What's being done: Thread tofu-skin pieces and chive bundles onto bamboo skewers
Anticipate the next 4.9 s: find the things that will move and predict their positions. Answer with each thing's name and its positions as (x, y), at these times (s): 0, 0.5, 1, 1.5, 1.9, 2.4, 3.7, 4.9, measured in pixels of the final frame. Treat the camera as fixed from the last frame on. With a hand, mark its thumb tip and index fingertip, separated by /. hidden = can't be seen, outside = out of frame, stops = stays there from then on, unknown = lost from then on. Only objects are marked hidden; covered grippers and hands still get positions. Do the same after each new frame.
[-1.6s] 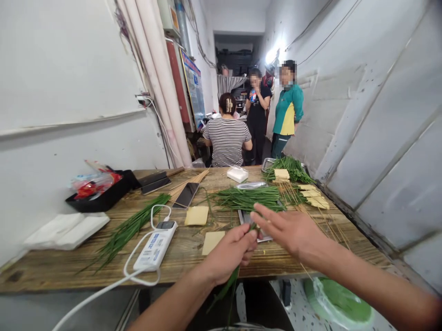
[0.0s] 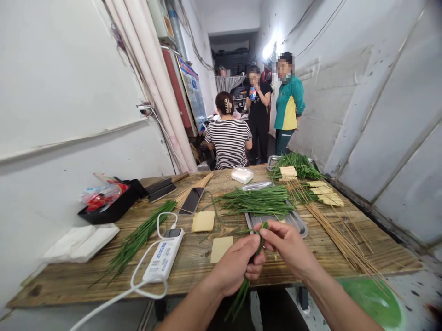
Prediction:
small bunch of chives: (251, 263) (250, 258) (256, 245) (250, 252) (253, 245) (257, 245) (251, 249) (255, 249)
left hand: (264, 236)/(267, 248) (260, 238)/(263, 251) (258, 244)/(262, 254) (259, 242)/(261, 257) (261, 240)/(260, 253) (262, 241)/(262, 250) (256, 247)/(254, 260) (257, 250)/(256, 264)
right hand: (260, 229)/(256, 234) (259, 230)/(259, 240) (262, 230)/(265, 242) (261, 233)/(256, 233) (262, 229)/(256, 224) (261, 232)/(256, 230) (293, 206)/(291, 211) (293, 207)/(291, 209)

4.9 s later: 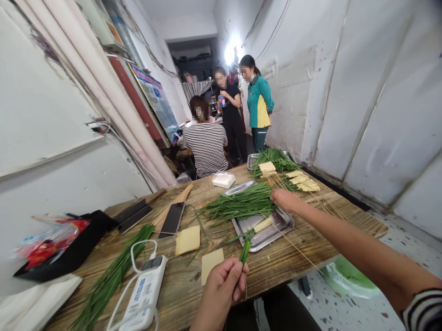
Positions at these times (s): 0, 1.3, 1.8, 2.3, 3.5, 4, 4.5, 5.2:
small bunch of chives: (243, 258) (239, 251) (243, 261) (234, 260) (231, 247) (228, 244) (225, 257) (222, 257)
left hand: (245, 259)/(248, 273) (241, 253)/(241, 273) (241, 262)/(242, 286) (236, 258)/(239, 277) (225, 251)/(229, 268) (225, 247)/(235, 260) (228, 254)/(228, 273) (223, 262)/(227, 280)
right hand: (277, 201)/(275, 203) (247, 232)/(248, 232) (271, 201)/(271, 205) unknown

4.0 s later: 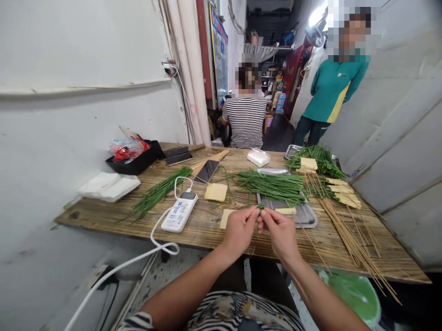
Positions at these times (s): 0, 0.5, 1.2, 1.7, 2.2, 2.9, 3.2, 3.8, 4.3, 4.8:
small bunch of chives: (260, 210) (256, 217) (252, 217) (248, 212) (247, 221) (243, 267) (232, 240) (232, 219) (232, 221) (234, 222)
tofu-skin piece: (227, 218) (227, 218) (227, 218) (227, 218) (227, 218) (227, 218) (227, 218) (232, 212) stops
left hand: (259, 210)/(262, 223) (262, 217)/(253, 230) (253, 220)/(248, 234) (250, 209)/(253, 220) (250, 200)/(254, 213) (247, 257)/(246, 277) (236, 235)/(237, 242) (229, 221)/(234, 222) (228, 218)/(233, 223) (229, 227)/(233, 225)
right hand: (261, 211)/(257, 215) (261, 222)/(253, 212) (266, 212)/(261, 214) (264, 211)/(260, 212) (251, 236)/(242, 225) (243, 260)/(241, 270) (237, 236)/(230, 238) (236, 219)/(231, 220) (235, 227)/(237, 229) (239, 224)/(237, 229)

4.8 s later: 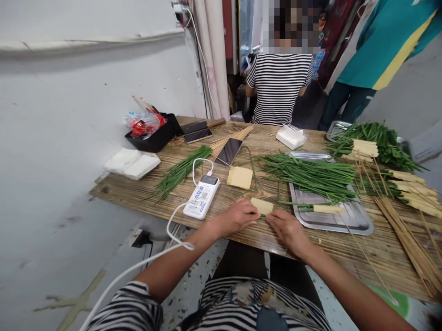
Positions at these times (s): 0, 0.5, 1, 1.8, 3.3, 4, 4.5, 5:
right hand: (269, 220)/(265, 224) (269, 224)/(267, 227) (270, 224)/(269, 231) (264, 227)/(260, 230) (265, 231)/(260, 227) (264, 223)/(265, 232) (263, 222)/(266, 232) (265, 229)/(266, 230)

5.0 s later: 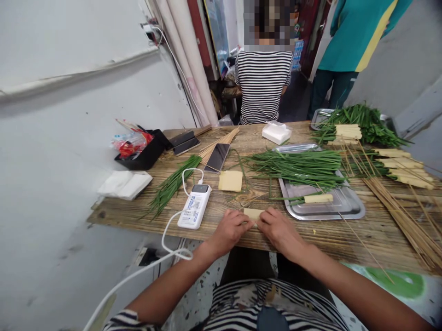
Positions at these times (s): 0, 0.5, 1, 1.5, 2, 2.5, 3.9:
left hand: (249, 227)/(255, 224) (247, 231)/(254, 224) (248, 226)/(253, 222) (248, 224)/(250, 224) (246, 222)/(251, 221) (246, 218)/(251, 219) (248, 226)/(254, 219)
right hand: (259, 228)/(260, 229) (259, 225)/(262, 231) (259, 221)/(262, 229) stops

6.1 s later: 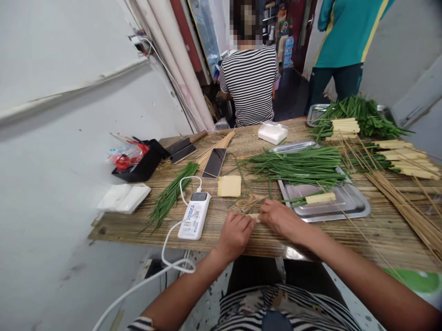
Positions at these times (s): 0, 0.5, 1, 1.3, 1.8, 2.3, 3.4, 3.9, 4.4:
tofu-skin piece: (254, 218) (256, 216) (262, 214) stops
bamboo skewer with tofu-chive roll: (330, 197) (330, 197) (330, 197) (332, 199) (356, 210) (287, 239) (277, 236) (275, 234) (273, 230)
left hand: (254, 228)/(257, 221) (254, 219)/(256, 218) (258, 218)/(261, 215) (257, 217)/(261, 215) (259, 214)/(260, 215) stops
right hand: (260, 220)/(265, 226) (262, 221)/(260, 220) (280, 219)/(272, 211) (351, 229)/(348, 214) (395, 264)/(381, 236) (328, 289)/(309, 263) (304, 277)/(288, 258) (302, 273)/(286, 256) (297, 267)/(284, 250)

